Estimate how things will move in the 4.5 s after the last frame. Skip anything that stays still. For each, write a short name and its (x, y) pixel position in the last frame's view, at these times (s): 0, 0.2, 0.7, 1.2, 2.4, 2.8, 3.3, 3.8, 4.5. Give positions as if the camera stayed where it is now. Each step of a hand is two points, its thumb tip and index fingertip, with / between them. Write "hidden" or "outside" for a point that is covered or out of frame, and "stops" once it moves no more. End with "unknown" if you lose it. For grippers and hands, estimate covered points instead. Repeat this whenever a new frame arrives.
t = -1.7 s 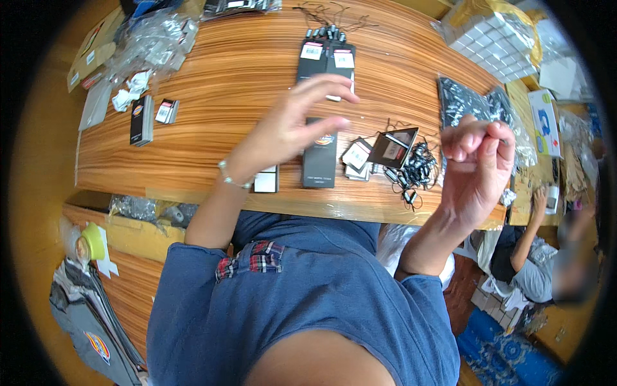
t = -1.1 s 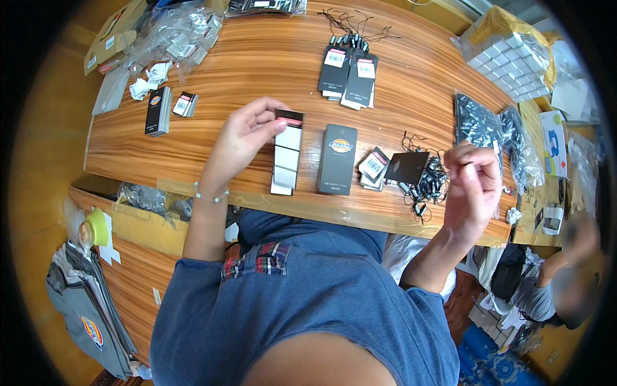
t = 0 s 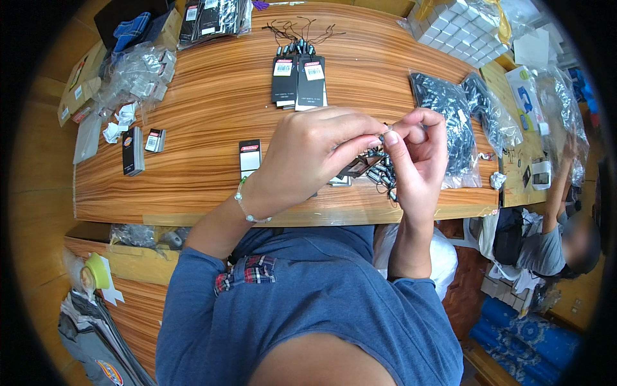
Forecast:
black hang tag set on a string: (359, 166) (358, 165) (345, 164) (351, 139) (360, 119) (344, 123) (332, 135) (337, 132) (327, 140)
narrow tag with white panels: (384, 135) (385, 125) (305, 89) (360, 115) (347, 124) (339, 112) hidden hidden hidden
left hand: (368, 143)/(374, 129) (371, 140)/(379, 126) (358, 144)/(372, 134) (350, 118)/(355, 104) (364, 136)/(342, 101) (351, 111)/(337, 96) (348, 104)/(343, 93) (351, 124)/(356, 108) (352, 139)/(361, 131)
right hand: (388, 135)/(405, 118) (390, 128)/(399, 109) (415, 111)/(411, 108) (445, 108)/(437, 101) (464, 105)/(454, 94) (461, 106)/(452, 97) (406, 108)/(404, 97) (370, 124)/(379, 112) (361, 138)/(374, 128)

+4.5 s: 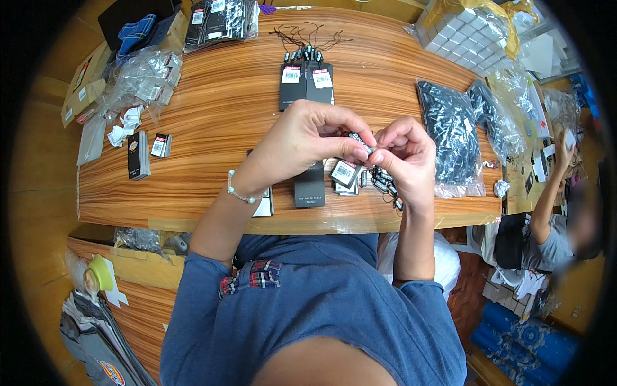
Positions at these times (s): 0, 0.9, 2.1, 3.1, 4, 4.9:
black hang tag set on a string: (337, 154) (333, 116) (293, 92) stops
dark gray Dickies logo tag: (308, 179) (308, 179) (308, 179) (309, 173) (319, 196) (322, 198)
small barcode tag: (345, 173) (345, 173) (345, 173) (346, 169) (340, 185) (327, 184)
left hand: (363, 153)/(371, 146) (340, 106)/(327, 79) (291, 75)/(291, 64) (304, 169)/(298, 139) (317, 177)/(314, 172) (316, 182)/(316, 172)
right hand: (371, 152)/(383, 142) (378, 65)/(356, 71) (300, 3)/(296, 6) (351, 180)/(359, 156) (343, 187)/(355, 164) (396, 144)/(398, 144)

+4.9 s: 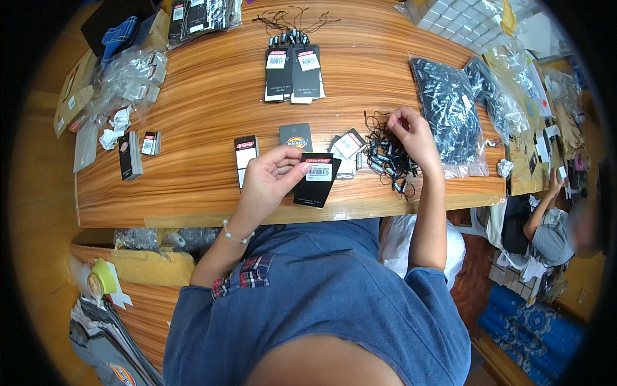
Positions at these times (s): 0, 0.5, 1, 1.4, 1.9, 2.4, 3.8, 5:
dark gray Dickies logo tag: (314, 183) (376, 166) (328, 167) (295, 179) (309, 190) (312, 181) (329, 122) (301, 100)
small barcode tag: (317, 168) (398, 157) (336, 152) (295, 164) (316, 177) (319, 167) (328, 121) (331, 137)
black string with plastic seal: (390, 130) (403, 130) (390, 144) (373, 139) (382, 138) (382, 125) (344, 126) (349, 126)
left hand: (306, 166)/(305, 157) (396, 149)/(397, 145) (323, 143)/(326, 136) (285, 156)/(288, 150) (305, 169)/(308, 165) (306, 161)/(311, 154) (323, 133)/(322, 118) (316, 140)/(332, 124)
right hand: (391, 124)/(393, 123) (407, 126)/(408, 126) (411, 154)/(402, 140) (459, 133)/(453, 127) (476, 142)/(488, 121) (494, 137)/(500, 114) (347, 129)/(354, 126) (353, 125)/(348, 109)

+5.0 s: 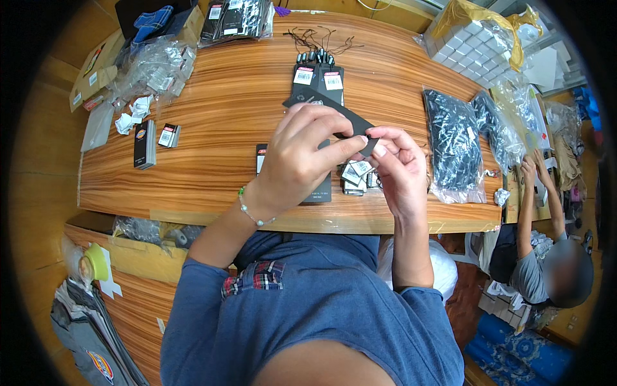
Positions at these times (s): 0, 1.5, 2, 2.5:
dark gray Dickies logo tag: (333, 116) (368, 166) (364, 179) (348, 180)
black string with plastic seal: (372, 145) (392, 149) (394, 156) (359, 152)
narrow tag with white panels: (261, 162) (263, 173) (260, 170) (331, 168)
left hand: (343, 153)/(361, 140) (262, 152)/(257, 141) (251, 139)/(246, 129) (340, 154)/(337, 144)
right hand: (376, 144)/(373, 130) (415, 144)/(413, 132) (402, 157)/(410, 143) (361, 157)/(366, 155)

